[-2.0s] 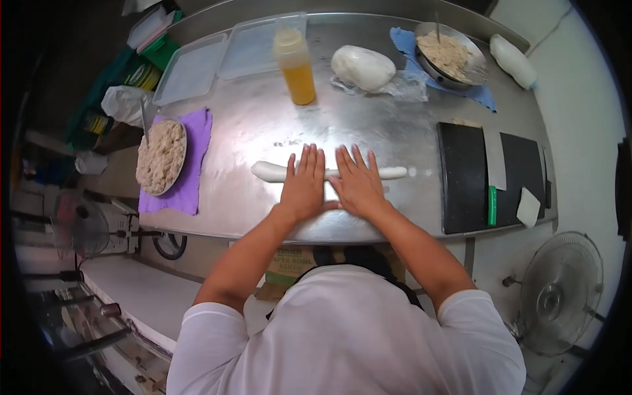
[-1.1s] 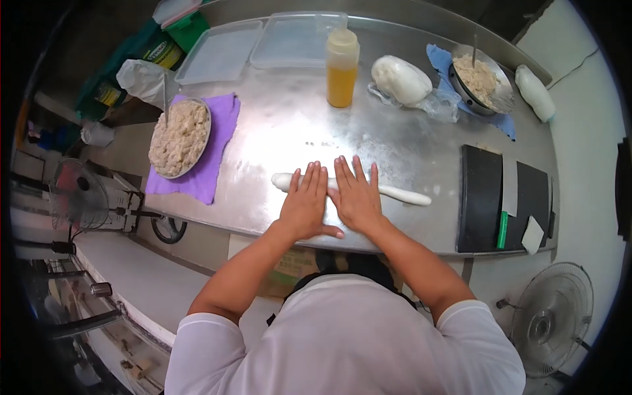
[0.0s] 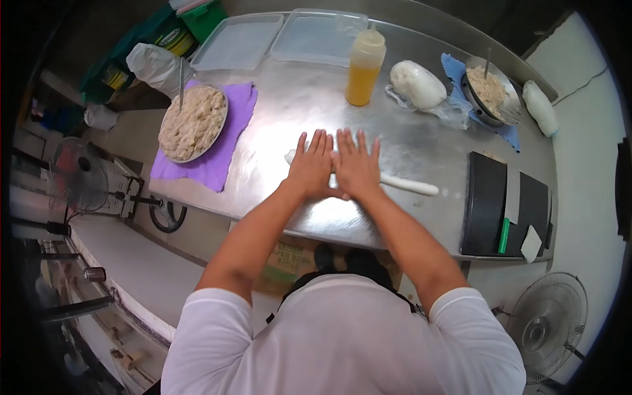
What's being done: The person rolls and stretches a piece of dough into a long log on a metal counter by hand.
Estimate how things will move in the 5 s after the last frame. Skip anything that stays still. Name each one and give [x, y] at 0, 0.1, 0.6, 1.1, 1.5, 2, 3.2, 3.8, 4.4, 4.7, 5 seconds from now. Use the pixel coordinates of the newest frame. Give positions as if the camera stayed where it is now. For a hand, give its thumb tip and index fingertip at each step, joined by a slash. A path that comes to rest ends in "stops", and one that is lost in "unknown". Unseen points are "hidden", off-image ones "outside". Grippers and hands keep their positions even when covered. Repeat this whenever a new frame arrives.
long white dough log: [361, 176] [362, 174] [364, 172] [361, 172] [358, 179] [357, 175] [355, 187] [359, 193] [352, 193] [345, 185] [359, 181]
right hand: [331, 159]/[340, 135] [334, 159]/[343, 135] [331, 165]/[347, 139] [337, 152]/[348, 131] [322, 179]/[334, 151] [326, 167]/[338, 141] [345, 186]/[360, 161] [329, 198]/[336, 168] [362, 203]/[373, 177] [401, 200]/[400, 186] [422, 197]/[422, 182]

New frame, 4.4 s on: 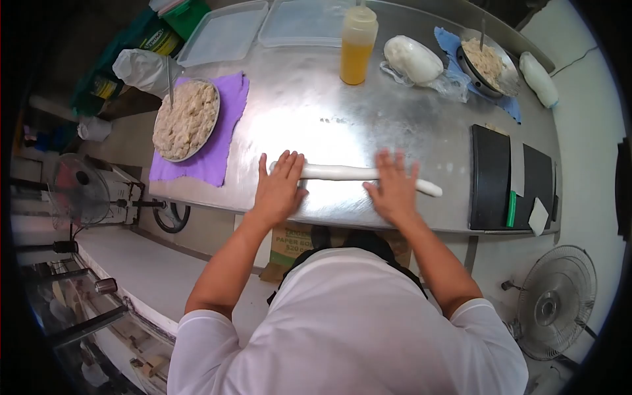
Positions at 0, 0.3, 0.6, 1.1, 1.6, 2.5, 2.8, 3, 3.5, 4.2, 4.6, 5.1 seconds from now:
long white dough log: [355, 174] [347, 166] [362, 161] [359, 173] [354, 175] [354, 171] [358, 152] [356, 166] [353, 166] [345, 162] [354, 173] [352, 165]
left hand: [308, 196]/[301, 158] [290, 169]/[300, 149] [294, 176]/[300, 141] [344, 219]/[331, 158] [342, 219]/[329, 158] [350, 221]/[332, 156] [354, 188]/[336, 128] [332, 190]/[319, 135] [306, 169]/[303, 162] [294, 173]/[294, 142] [315, 203]/[302, 154] [311, 175]/[303, 131]
right hand: [366, 184]/[376, 156] [406, 178]/[403, 164] [427, 173]/[426, 158] [331, 175]/[337, 147] [328, 179]/[338, 150] [343, 169]/[348, 144] [342, 139]/[349, 117] [343, 160]/[348, 137] [339, 166]/[340, 148] [337, 168]/[339, 150] [317, 178]/[328, 149] [383, 179]/[389, 150]

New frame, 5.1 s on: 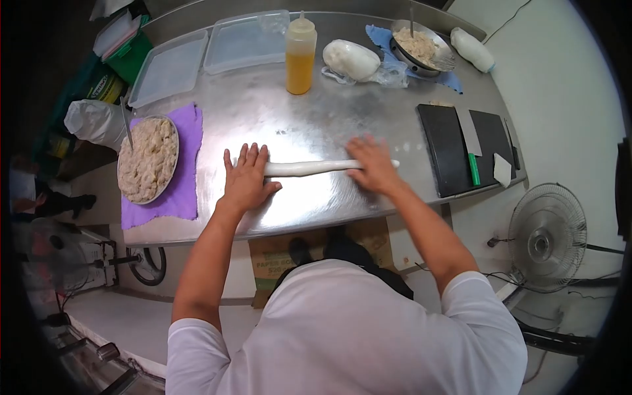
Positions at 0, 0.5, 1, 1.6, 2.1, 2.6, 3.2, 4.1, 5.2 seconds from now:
long white dough log: [316, 167] [327, 165] [336, 166] [347, 167] [331, 167] [337, 162] [324, 163] [329, 150] [321, 162]
left hand: [279, 186]/[263, 147] [352, 181]/[351, 152] [393, 197]/[370, 150] [402, 199]/[380, 150] [405, 199]/[386, 150] [346, 142]/[304, 111] [388, 188]/[364, 141] [323, 160]/[320, 140] [272, 180]/[270, 166]
right hand: [347, 173]/[346, 146] [381, 164]/[376, 146] [377, 157]/[377, 135] [397, 149]/[397, 130] [388, 155]/[389, 138] [391, 137]/[392, 117] [369, 147]/[371, 128] [375, 114]/[374, 99] [359, 145]/[365, 123]

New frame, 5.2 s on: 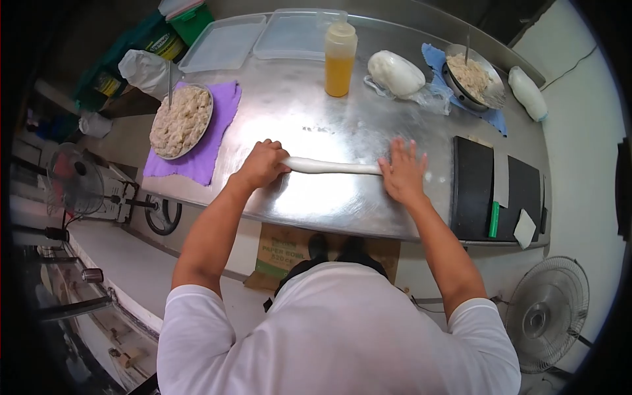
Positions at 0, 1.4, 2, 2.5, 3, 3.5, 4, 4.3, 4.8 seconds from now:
long white dough log: [338, 168] [333, 160] [336, 159] [321, 163] [321, 163] [321, 163] [321, 163] [325, 167] [339, 157]
left hand: [285, 171]/[287, 158] [313, 176]/[313, 162] [325, 171]/[322, 159] unknown
right hand: [379, 161]/[392, 141] [396, 169]/[393, 156] [400, 171]/[401, 161] unknown

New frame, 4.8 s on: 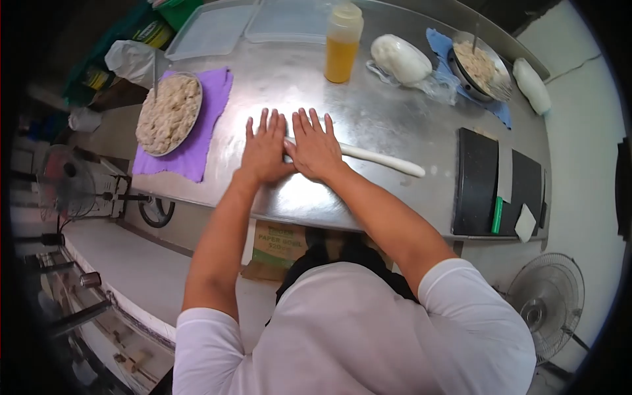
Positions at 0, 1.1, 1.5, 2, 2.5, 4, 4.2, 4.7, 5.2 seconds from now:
left hand: [297, 165]/[281, 117] [309, 182]/[286, 123] [302, 192]/[280, 133] [286, 156]/[285, 145] [286, 163]/[283, 152] [300, 164]/[276, 114] [296, 184]/[276, 129] [279, 154]/[286, 136] [383, 209]/[389, 160]
right hand: [287, 145]/[297, 114] [293, 147]/[294, 120] [291, 155]/[297, 124] [323, 155]/[319, 135] [318, 158]/[310, 139] [301, 128]/[316, 102] [301, 149]/[313, 122] [405, 170]/[404, 152] [401, 168]/[408, 143]

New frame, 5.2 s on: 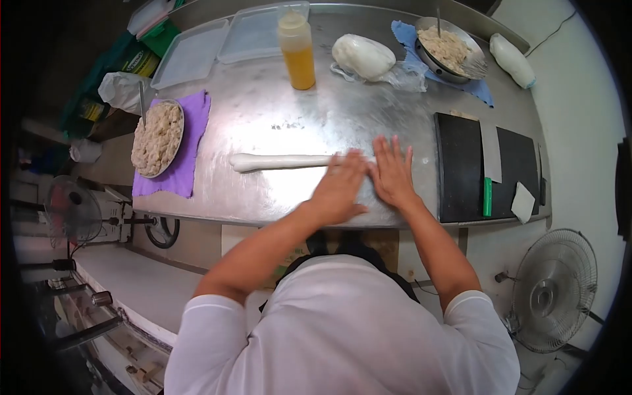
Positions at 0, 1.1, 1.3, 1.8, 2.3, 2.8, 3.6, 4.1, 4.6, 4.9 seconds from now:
long white dough log: [318, 160] [328, 155] [333, 165] [325, 158] [330, 159] [320, 157] [319, 163] [318, 164] stops
left hand: [358, 204]/[356, 155] [397, 193]/[383, 134] [373, 202]/[352, 146] [407, 187]/[385, 134] [341, 144]/[305, 107] [299, 175]/[280, 142] [278, 175]/[270, 146] [276, 178]/[268, 149] [268, 178]/[264, 154] [264, 175]/[260, 163]
right hand: [372, 162]/[377, 136] [385, 152]/[389, 127] [406, 167]/[412, 142] unknown

